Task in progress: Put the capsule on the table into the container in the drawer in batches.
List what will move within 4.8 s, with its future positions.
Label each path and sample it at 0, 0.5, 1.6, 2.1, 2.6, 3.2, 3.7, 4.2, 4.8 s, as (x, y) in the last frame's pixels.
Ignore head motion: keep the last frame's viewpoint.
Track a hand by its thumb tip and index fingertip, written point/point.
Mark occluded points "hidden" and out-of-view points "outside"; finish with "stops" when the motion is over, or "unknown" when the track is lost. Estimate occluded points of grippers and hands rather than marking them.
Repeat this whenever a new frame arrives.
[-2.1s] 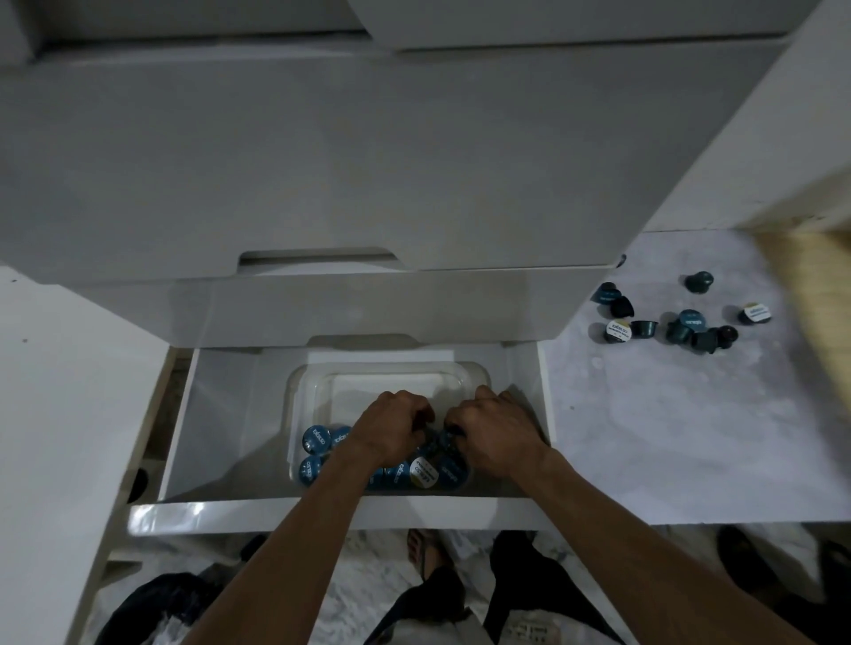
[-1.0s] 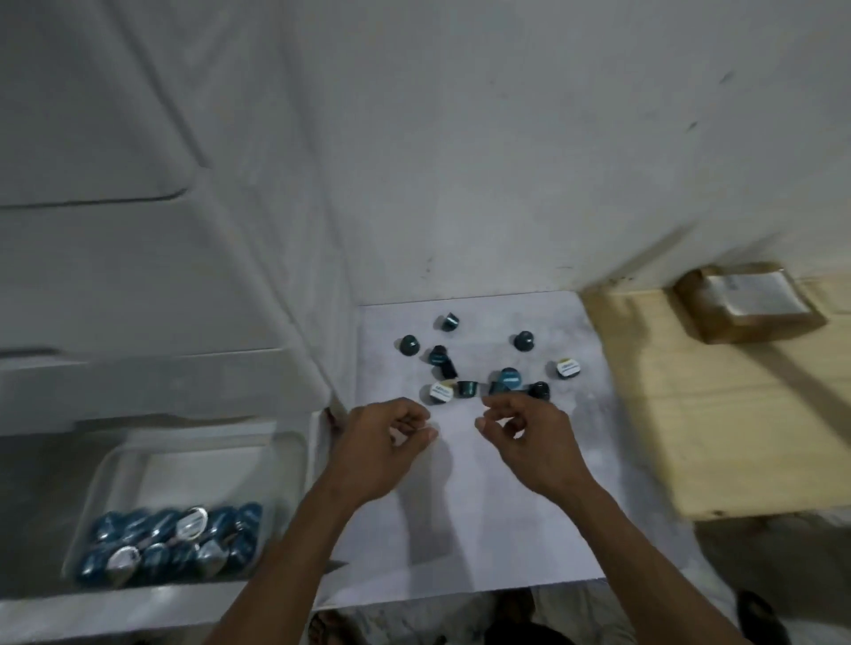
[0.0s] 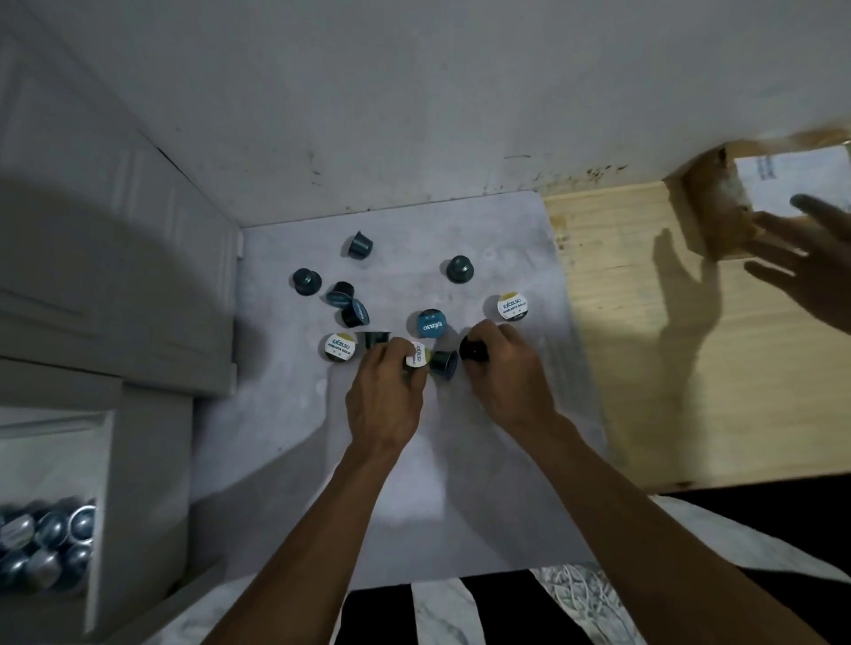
white-lidded coffee capsule: (415, 355) (411, 364) outside outside outside outside outside outside outside
teal coffee capsule: (473, 348) (482, 359) (77, 510) outside outside outside outside outside outside
left hand: (420, 361)/(412, 360) (419, 374)/(406, 361) outside outside outside outside outside outside outside
right hand: (474, 355)/(473, 342) (474, 370)/(486, 355) (55, 562)/(57, 536) outside outside outside outside outside outside

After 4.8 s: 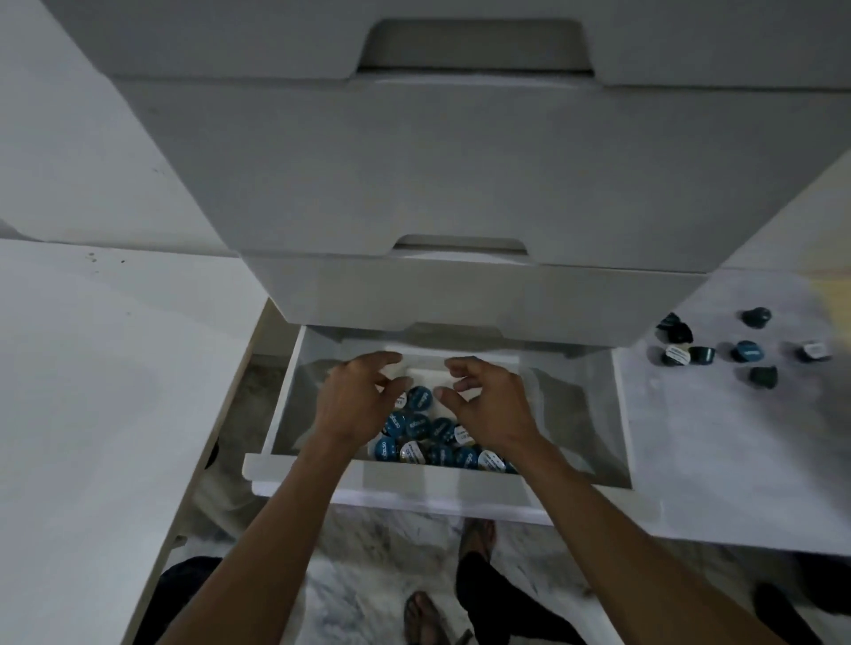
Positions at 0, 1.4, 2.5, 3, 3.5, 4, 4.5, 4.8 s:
teal coffee capsule: (763, 376) (768, 371) (763, 378) (739, 370) (469, 407) (443, 383) (450, 390) (446, 396)
white-lidded coffee capsule: (814, 351) (814, 351) (812, 357) (823, 360) (575, 402) (495, 388) (480, 393) (478, 398)
left hand: (410, 376)/(399, 354) (764, 402)/(787, 370) (784, 387)/(763, 374) (761, 386)/(754, 362) (484, 426)/(475, 405) (450, 397)/(451, 381) (456, 403)/(455, 388) (454, 408)/(452, 392)
right hand: (438, 390)/(447, 361) (821, 374)/(828, 346) (813, 364)/(820, 360) (826, 372)/(842, 356) (576, 421)/(583, 403) (494, 397)/(489, 388) (479, 401)/(474, 392) (490, 406)/(476, 395)

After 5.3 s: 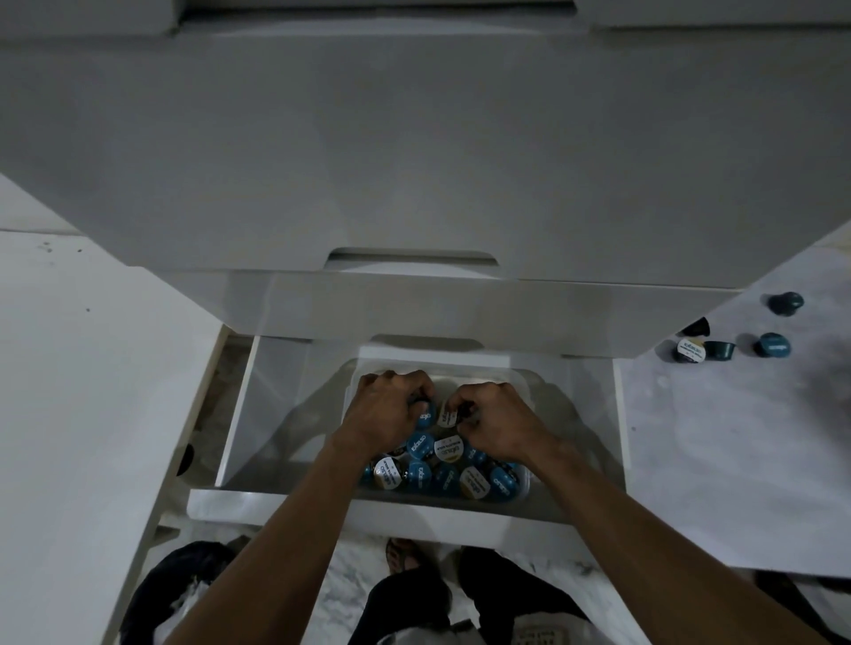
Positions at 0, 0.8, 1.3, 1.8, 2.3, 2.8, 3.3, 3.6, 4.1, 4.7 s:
white-lidded coffee capsule: (690, 350) (690, 350) (690, 350) (690, 350) (690, 350) (693, 351) (694, 351) (703, 345) (779, 362) (477, 391)
teal coffee capsule: (773, 344) (773, 344) (773, 344) (773, 344) (773, 344) (774, 346) (770, 347) (782, 345) outside (562, 401)
left hand: (424, 404)/(431, 396) (403, 394)/(406, 370) (462, 459)/(457, 423) (761, 419)/(752, 383) (747, 377)/(731, 346) (707, 367)/(684, 343) (708, 360)/(687, 346) (715, 352)/(700, 342) (788, 378)/(777, 358) (488, 405)/(486, 388)
right hand: (464, 425)/(446, 408) (457, 405)/(452, 370) (541, 454)/(552, 416) outside outside (768, 361)/(781, 335) (768, 358)/(778, 340) (778, 356)/(789, 340) outside (559, 425)/(562, 398)

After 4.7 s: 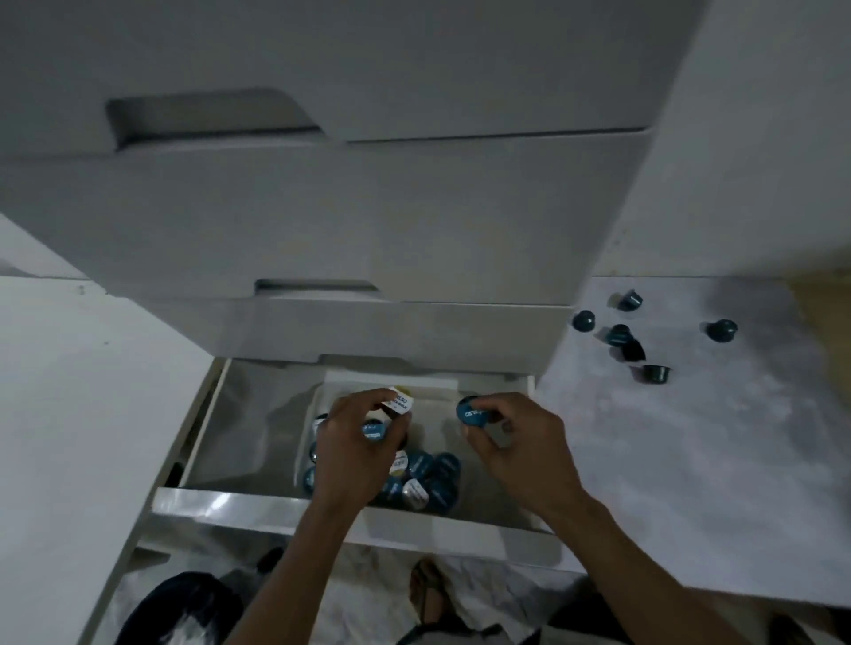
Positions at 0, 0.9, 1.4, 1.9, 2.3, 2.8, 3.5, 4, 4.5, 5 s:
white-lidded coffee capsule: (396, 402) (420, 420) (417, 425) (415, 428) (415, 428) (422, 428) (426, 438) stops
teal coffee capsule: (472, 411) (445, 428) (445, 437) stops
left hand: (406, 414)/(403, 398) (420, 432)/(418, 419) (420, 424)/(422, 418) (398, 437)/(403, 422) (392, 434)/(404, 420) (405, 425)/(411, 421) (413, 422)/(420, 414) (453, 421)/(451, 398) (718, 408)/(700, 384) (680, 372)/(654, 354)
right hand: (471, 433)/(471, 409) (451, 443)/(452, 423) (448, 434)/(448, 424) (447, 431)/(447, 421) (444, 423)/(445, 411) (432, 425)/(424, 411) (447, 434)/(444, 419) (513, 418)/(514, 391) (796, 381)/(794, 363) (725, 335)/(720, 308)

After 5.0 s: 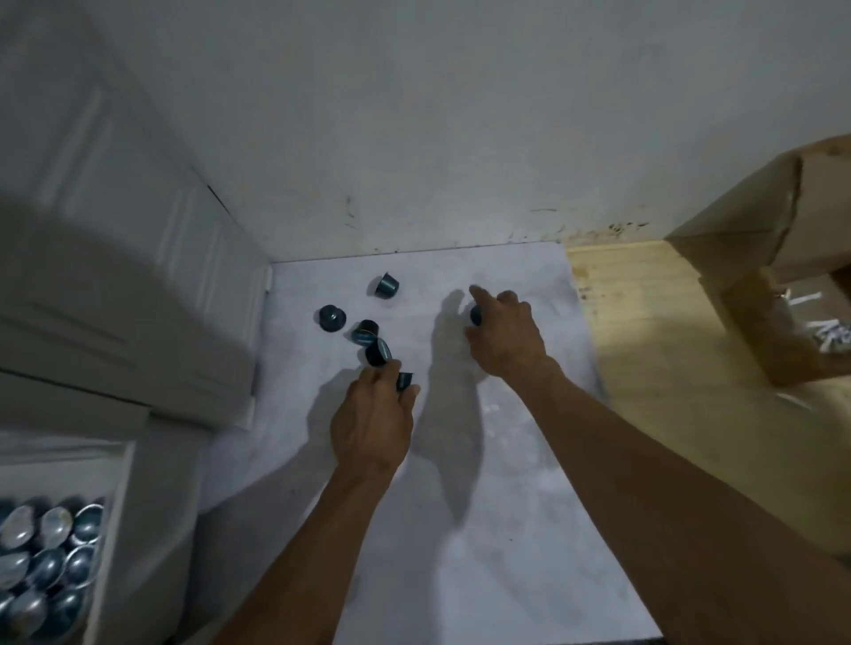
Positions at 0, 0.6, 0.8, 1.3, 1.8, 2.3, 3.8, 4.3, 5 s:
teal coffee capsule: (403, 380) (407, 390) (404, 392) (404, 398) (227, 442) outside outside outside outside
white-lidded coffee capsule: (477, 315) (476, 346) (482, 358) (487, 362) (346, 426) outside outside outside outside
left hand: (411, 381)/(392, 358) (422, 404)/(410, 387) (420, 407)/(406, 390) (418, 412)/(405, 394) (237, 487)/(204, 463) outside outside outside outside
right hand: (476, 324)/(475, 289) (473, 352)/(473, 332) (475, 362)/(482, 354) (483, 378)/(491, 365) (328, 464)/(339, 441) outside outside outside outside

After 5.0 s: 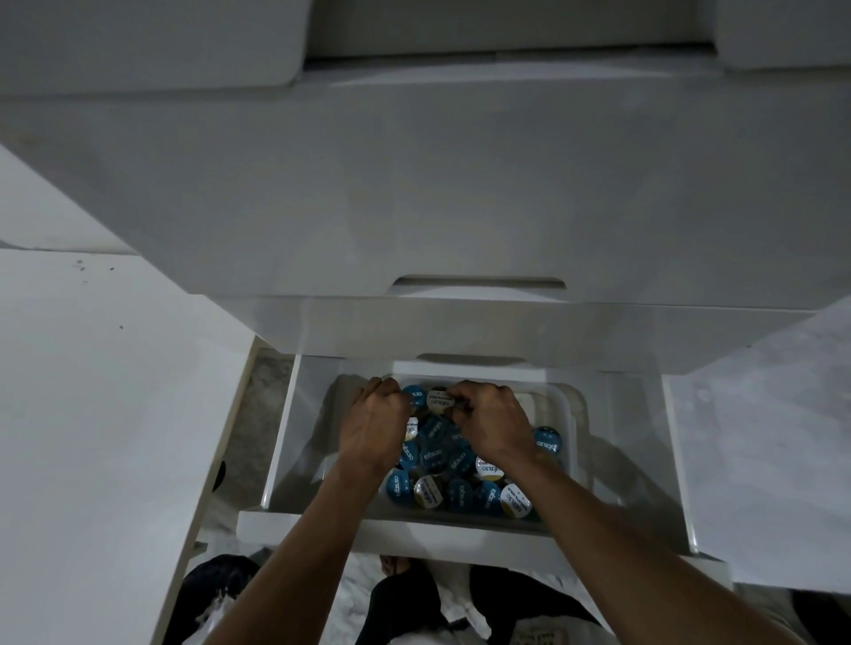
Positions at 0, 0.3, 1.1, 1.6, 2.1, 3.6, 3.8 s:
teal coffee capsule: (715, 315) (715, 315) (715, 315) (715, 315) (715, 315) (715, 340) (719, 337)
teal coffee capsule: (732, 333) (732, 333) (732, 333) (732, 333) (732, 333) (767, 336) (774, 336)
left hand: (407, 407)/(411, 397) (410, 395)/(407, 388) (576, 489)/(560, 460) outside (735, 325)/(746, 303) (733, 349)/(720, 327) (737, 348)/(724, 329)
right hand: (455, 405)/(446, 386) (451, 404)/(447, 381) (621, 497)/(634, 458) outside (767, 341)/(776, 316) (770, 344)/(756, 311) (770, 360)/(782, 327)

